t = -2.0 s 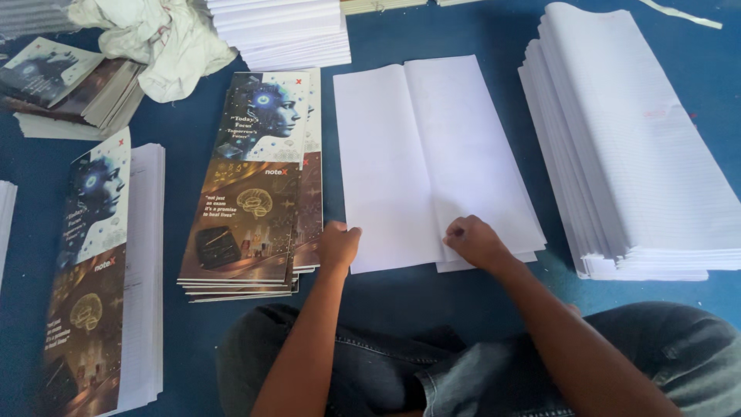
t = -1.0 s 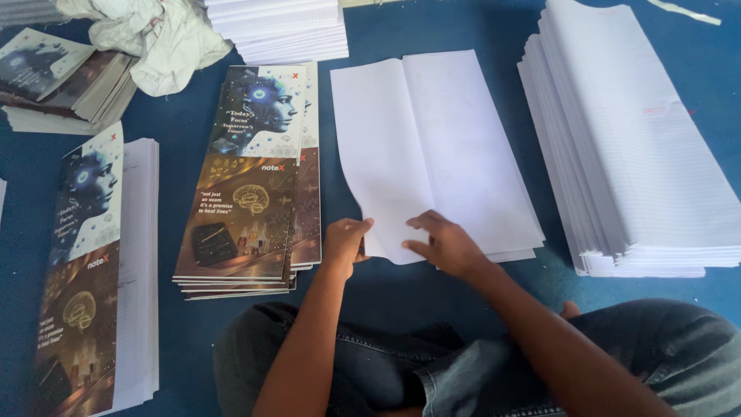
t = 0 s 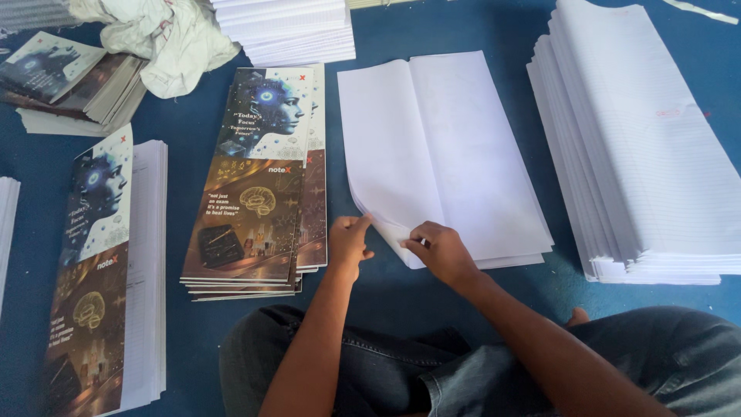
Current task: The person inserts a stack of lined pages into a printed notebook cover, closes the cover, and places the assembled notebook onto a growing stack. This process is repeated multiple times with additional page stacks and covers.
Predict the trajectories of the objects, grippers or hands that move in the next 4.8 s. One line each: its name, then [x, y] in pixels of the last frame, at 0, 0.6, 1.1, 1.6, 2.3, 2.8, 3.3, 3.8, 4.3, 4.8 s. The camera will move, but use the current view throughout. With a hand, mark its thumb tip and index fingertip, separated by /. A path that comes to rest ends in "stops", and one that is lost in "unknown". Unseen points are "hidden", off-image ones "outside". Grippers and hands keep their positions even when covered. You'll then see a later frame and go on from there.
folded bundle of lined pages: [653, 124] [653, 124] [653, 124] [653, 124] [658, 115] [657, 119] [650, 122] [650, 125] [635, 125] [628, 119]
left hand: [371, 216]/[364, 224] [359, 204]/[363, 218] [370, 225]/[370, 220] [369, 227]/[371, 219] stops
right hand: [402, 244]/[412, 243] [404, 237]/[410, 237] [430, 215]/[431, 209] [568, 145]/[586, 133] [608, 163]/[622, 145] [598, 160]/[610, 148] [662, 151]/[675, 151] [646, 160]/[704, 166] [652, 160]/[692, 157] [658, 138]/[672, 143]

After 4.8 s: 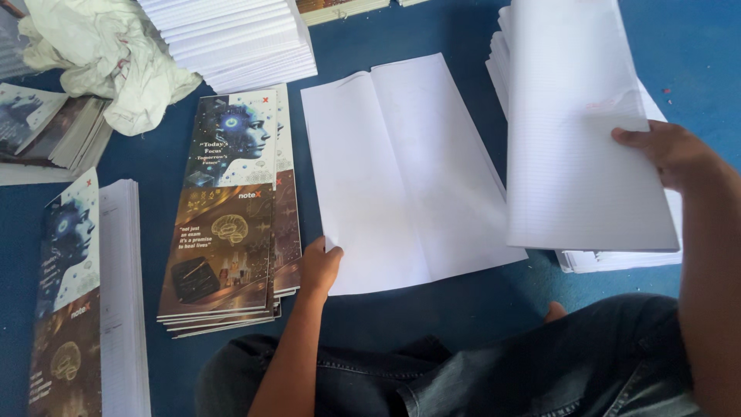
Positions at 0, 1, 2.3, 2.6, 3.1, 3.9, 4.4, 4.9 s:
white index sheet: [401, 169] [388, 181] [429, 167] [428, 170] [420, 163] [416, 160] stops
folded bundle of lined pages: [581, 116] [452, 151] [474, 168] hidden hidden hidden hidden hidden
left hand: [339, 249]/[337, 245] [324, 244]/[324, 243] [393, 220]/[389, 212] [391, 225]/[377, 212] [385, 210]/[378, 202] [370, 192]/[356, 174] [363, 186]/[356, 170] [366, 184]/[376, 180]
right hand: [612, 132]/[628, 134] [483, 158]/[482, 144] [465, 174]/[461, 167] [463, 172]/[460, 165] [451, 170]/[451, 161] [445, 169]/[443, 153] stops

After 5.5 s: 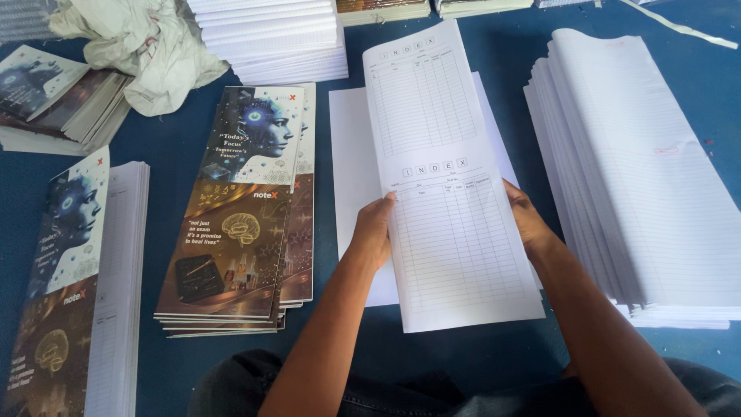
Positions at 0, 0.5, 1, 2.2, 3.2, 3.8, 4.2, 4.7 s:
white index sheet: [445, 176] [443, 174] [441, 183] [435, 202] [450, 186] [452, 199] stops
printed noteX notebook cover: [243, 188] [243, 188] [243, 188] [243, 188] [243, 188] [239, 185] [261, 182] [275, 187]
left hand: [391, 195]/[405, 200] [405, 194]/[408, 195] [409, 202]/[410, 202] [404, 213]/[406, 216] [375, 206]/[378, 212] [284, 226]/[248, 208] [312, 246]/[275, 220] [323, 251]/[291, 217]
right hand: [476, 194]/[470, 183] [478, 192]/[473, 184] [473, 198]/[471, 189] [465, 203]/[464, 211] [469, 206]/[475, 196] [474, 219]/[479, 215] stops

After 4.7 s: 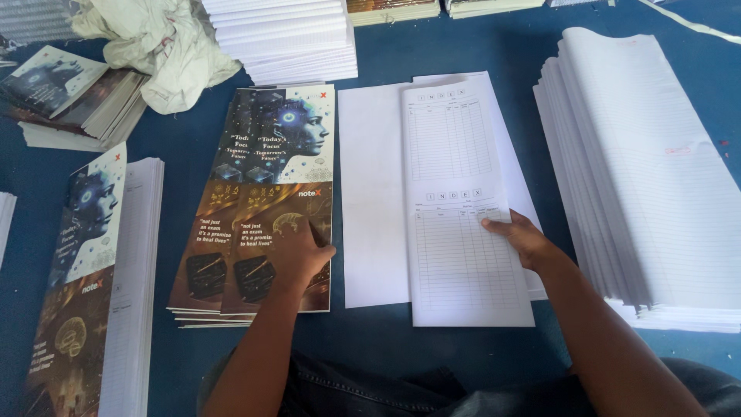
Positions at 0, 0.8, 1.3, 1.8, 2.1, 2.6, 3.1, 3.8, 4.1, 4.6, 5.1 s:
white index sheet: [459, 199] [459, 200] [460, 197] [482, 184] [492, 180] [478, 189] [494, 194] hidden hidden hidden hidden
printed noteX notebook cover: [287, 186] [286, 185] [291, 179] [339, 178] [363, 180] [403, 182] [438, 184] stops
left hand: [334, 250]/[302, 216] [326, 247]/[321, 232] [339, 234]/[325, 216] [390, 235]/[375, 212] [411, 228]/[401, 210] [454, 236]/[446, 217] [484, 244]/[486, 212] [390, 222]/[371, 203] [391, 224]/[383, 206] stops
right hand: [481, 222]/[488, 217] [481, 222]/[488, 217] [482, 219]/[486, 212] [506, 203]/[511, 195] [515, 197]/[520, 188] [495, 208]/[495, 197] [480, 212]/[479, 204] [479, 214]/[473, 205] stops

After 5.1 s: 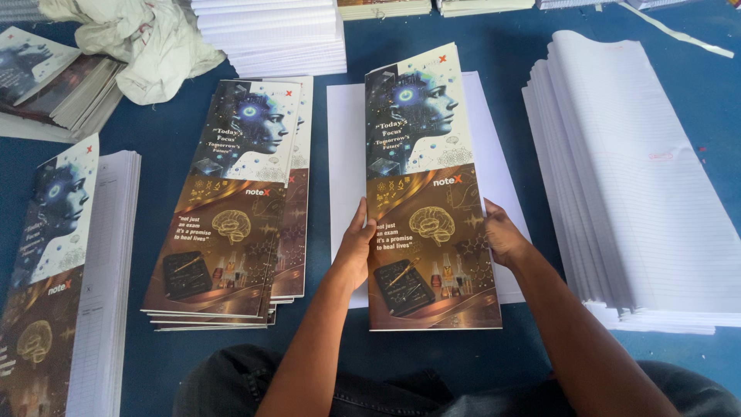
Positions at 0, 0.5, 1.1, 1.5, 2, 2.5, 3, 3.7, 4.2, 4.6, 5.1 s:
printed noteX notebook cover: [423, 178] [424, 176] [424, 173] [420, 174] [418, 182] [418, 184] [405, 177] [263, 157] [75, 185] outside [13, 285]
left hand: [373, 219]/[366, 200] [376, 218]/[370, 197] [382, 217]/[372, 193] [387, 221]/[366, 194] [383, 223]/[368, 197] [381, 224]/[368, 206] [364, 215]/[360, 193] [206, 206]/[211, 179] outside outside outside
right hand: [468, 209]/[458, 201] [462, 211]/[455, 202] [462, 208]/[454, 204] [455, 209]/[450, 199] [455, 209]/[461, 190] [452, 213]/[448, 215] [436, 212]/[439, 206] [291, 198]/[297, 191] [116, 233]/[131, 220] [35, 291]/[60, 277] [37, 331]/[73, 320]

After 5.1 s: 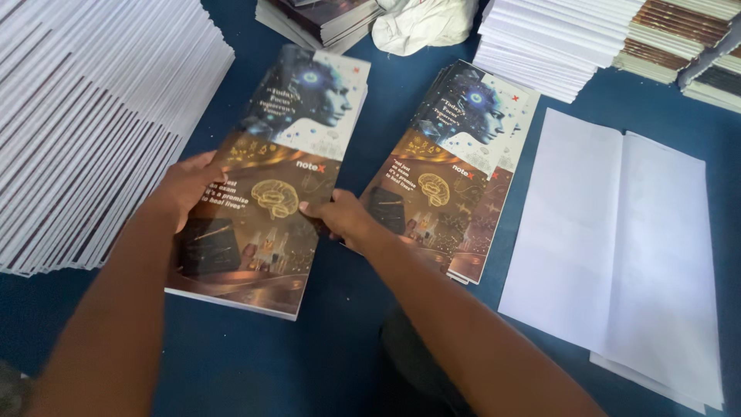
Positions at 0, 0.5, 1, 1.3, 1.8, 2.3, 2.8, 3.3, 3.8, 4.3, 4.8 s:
left hand: [226, 173]/[231, 157] [231, 187]/[228, 171] [236, 187]/[224, 167] [237, 186]/[228, 165] [250, 190]/[235, 169] [254, 177]/[249, 159] [340, 138]/[341, 128] [480, 177]/[475, 173] [533, 238]/[528, 236] [522, 268]/[502, 254] [537, 271]/[519, 276]
right hand: [301, 204]/[313, 207] [303, 222]/[313, 209] [306, 222]/[320, 209] [303, 221]/[315, 202] [303, 220]/[317, 199] [334, 190]/[338, 176] [446, 181]/[451, 161] [548, 206]/[550, 192] [618, 267]/[619, 252] [596, 318]/[605, 307] [586, 326]/[605, 308]

